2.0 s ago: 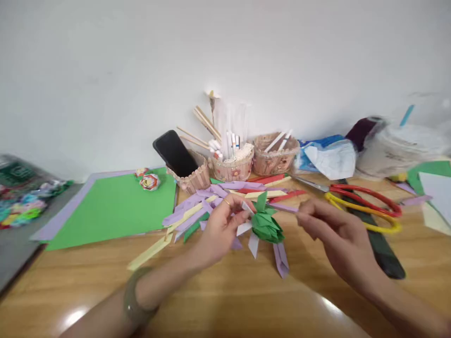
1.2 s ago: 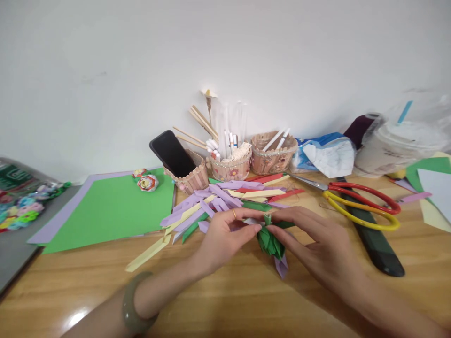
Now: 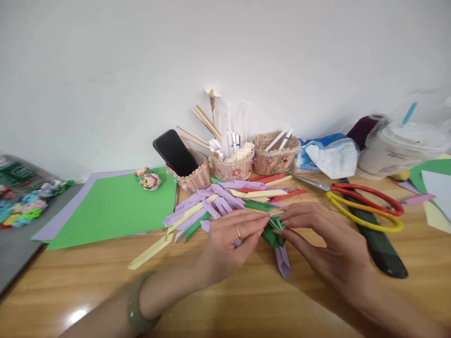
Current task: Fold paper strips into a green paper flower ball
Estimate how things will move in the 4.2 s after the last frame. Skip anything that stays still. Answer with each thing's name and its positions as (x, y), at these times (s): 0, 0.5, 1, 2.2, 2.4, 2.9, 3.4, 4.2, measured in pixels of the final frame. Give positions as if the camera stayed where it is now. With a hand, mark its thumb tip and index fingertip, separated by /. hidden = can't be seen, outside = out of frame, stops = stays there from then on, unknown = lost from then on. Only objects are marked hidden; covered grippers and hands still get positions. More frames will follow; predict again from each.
green and lavender paper flower ball: (273, 235) (271, 244) (273, 259) (266, 257) (266, 255) (268, 254) (275, 248) (271, 229)
left hand: (260, 232)/(278, 224) (260, 235)/(271, 233) (273, 237)/(263, 233) (266, 231)/(265, 230) (264, 232)/(261, 229) (258, 234)/(256, 233) (267, 231)/(266, 223) (253, 220)/(257, 224)
right hand: (282, 227)/(284, 230) (273, 232)/(285, 237) (270, 231)/(279, 237) (277, 234)/(275, 241) (278, 232)/(276, 237) (274, 231)/(274, 239) (279, 228)/(274, 235) (278, 221)/(287, 237)

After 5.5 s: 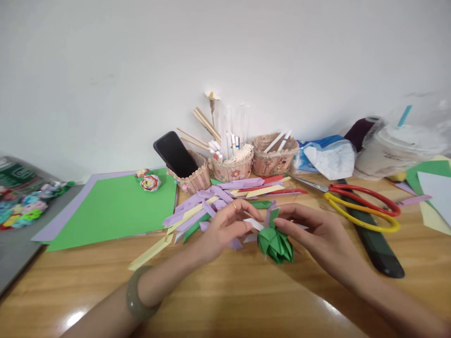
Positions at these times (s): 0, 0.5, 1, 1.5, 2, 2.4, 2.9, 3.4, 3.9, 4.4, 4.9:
green and lavender paper flower ball: (273, 241) (272, 236) (272, 233) (272, 235) (272, 237) (271, 240) (274, 265) (272, 263) (272, 263) (270, 260) (272, 258)
left hand: (262, 224)/(259, 218) (262, 227)/(274, 220) (258, 227)/(269, 218) (258, 228)/(270, 221) (256, 228)/(268, 219) (260, 231)/(264, 229) (272, 242)/(262, 234) (273, 241)/(263, 231) (272, 240)/(262, 230) (267, 235)/(261, 232) (260, 234)/(263, 231)
right hand: (272, 219)/(269, 219) (280, 228)/(272, 217) (279, 226)/(275, 221) (279, 227)/(273, 215) (277, 226)/(274, 217) (275, 231)/(275, 230) (267, 238)/(279, 242) (266, 238)/(272, 238) (269, 235)/(273, 238) (274, 235)/(272, 241) (276, 232)/(273, 234)

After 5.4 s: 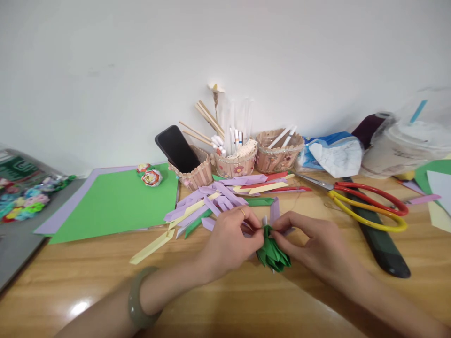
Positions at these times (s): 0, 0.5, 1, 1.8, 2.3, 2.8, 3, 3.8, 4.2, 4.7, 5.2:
green and lavender paper flower ball: (273, 251) (273, 238) (271, 227) (269, 223) (271, 229) (273, 225) (272, 225) (273, 232) (278, 244) (275, 255) (273, 253)
left hand: (259, 232)/(259, 234) (270, 226)/(263, 221) (262, 223)/(267, 228) (259, 222)/(264, 226) (263, 225)/(261, 229) (261, 222)/(262, 226) (259, 224)/(262, 226) (256, 208)/(253, 210) (265, 222)/(265, 217) (276, 237)/(268, 225) (273, 235)/(271, 228)
right hand: (275, 232)/(273, 238) (285, 226)/(282, 226) (277, 221)/(283, 237) (276, 223)/(277, 232) (273, 230)/(278, 245) (279, 219)/(297, 246) (280, 217)/(293, 240) (296, 197)/(293, 207) (275, 220)/(277, 232) (267, 226)/(273, 240) (269, 228)/(266, 234)

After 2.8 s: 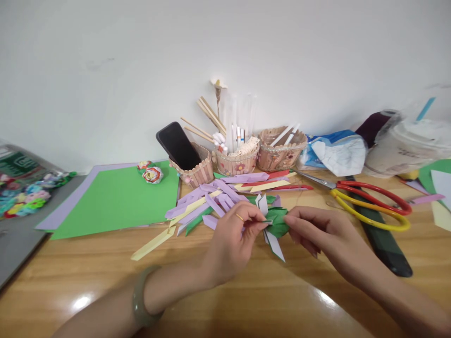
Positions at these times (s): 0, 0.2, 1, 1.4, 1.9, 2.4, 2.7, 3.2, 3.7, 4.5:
green and lavender paper flower ball: (275, 223) (274, 223) (275, 230) (280, 242) (277, 253) (275, 251) (276, 247) (277, 244) (279, 248) (281, 252)
left hand: (263, 220)/(264, 224) (261, 221)/(264, 224) (258, 206)/(255, 207) (267, 220)/(267, 215) (277, 235)/(270, 223) (274, 233)/(272, 226) (274, 230)/(270, 224) (275, 232)/(271, 224) (276, 236)/(275, 235) (285, 240)/(268, 236)
right hand: (282, 217)/(299, 245) (282, 215)/(295, 239) (299, 196)/(296, 206) (277, 218)/(279, 230) (269, 224)/(274, 238) (271, 226)/(268, 232) (281, 229)/(277, 230) (283, 230)/(281, 234) (289, 238)/(282, 244) (283, 237)/(284, 242)

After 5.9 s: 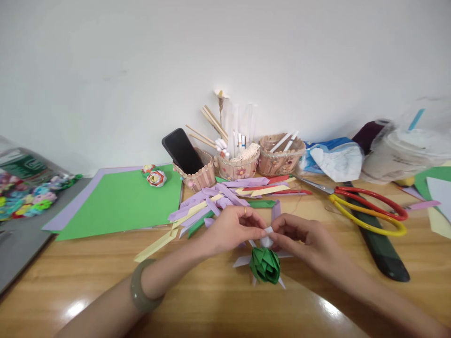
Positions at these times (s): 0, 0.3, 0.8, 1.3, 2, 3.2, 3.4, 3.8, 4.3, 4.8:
green and lavender paper flower ball: (265, 261) (263, 262) (262, 255) (266, 250) (267, 253) (269, 230) (269, 229) (267, 226) (265, 224) (271, 227)
left hand: (271, 235)/(266, 231) (270, 236)/(266, 234) (266, 231)/(264, 227) (263, 230)/(258, 228) (265, 239)/(261, 231) (264, 223)/(268, 226) (261, 219)/(263, 223) (256, 217)/(259, 220) (251, 212)/(252, 213) (260, 208)/(256, 209)
right hand: (268, 233)/(270, 241) (267, 235)/(270, 243) (266, 232)/(270, 243) (266, 230)/(268, 238) (271, 234)/(273, 247) (278, 222)/(284, 237) (276, 222)/(285, 237) (275, 221)/(286, 236) (276, 221)/(290, 238) (293, 207)/(299, 228)

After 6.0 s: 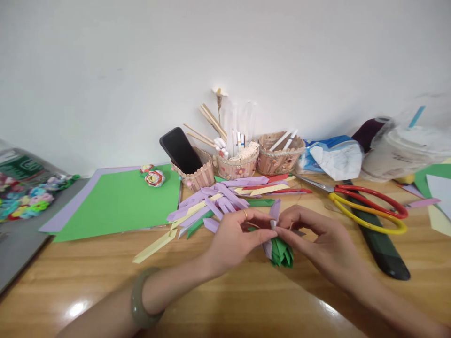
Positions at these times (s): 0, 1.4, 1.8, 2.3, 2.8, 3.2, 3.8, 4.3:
green and lavender paper flower ball: (278, 247) (279, 244) (278, 241) (276, 254) (279, 254) (272, 259) (269, 259) (273, 250)
left hand: (280, 234)/(276, 225) (268, 228)/(271, 224) (272, 235)/(270, 235) (281, 234)/(270, 230) (282, 237)/(269, 223) (278, 236)/(272, 229) (277, 234)/(266, 230) (270, 228)/(269, 227)
right hand: (277, 226)/(281, 235) (280, 231)/(288, 238) (280, 231)/(289, 238) (274, 229)/(277, 229) (271, 230)/(280, 232) (272, 234)/(283, 237) (272, 229)/(279, 239) (276, 229)/(275, 233)

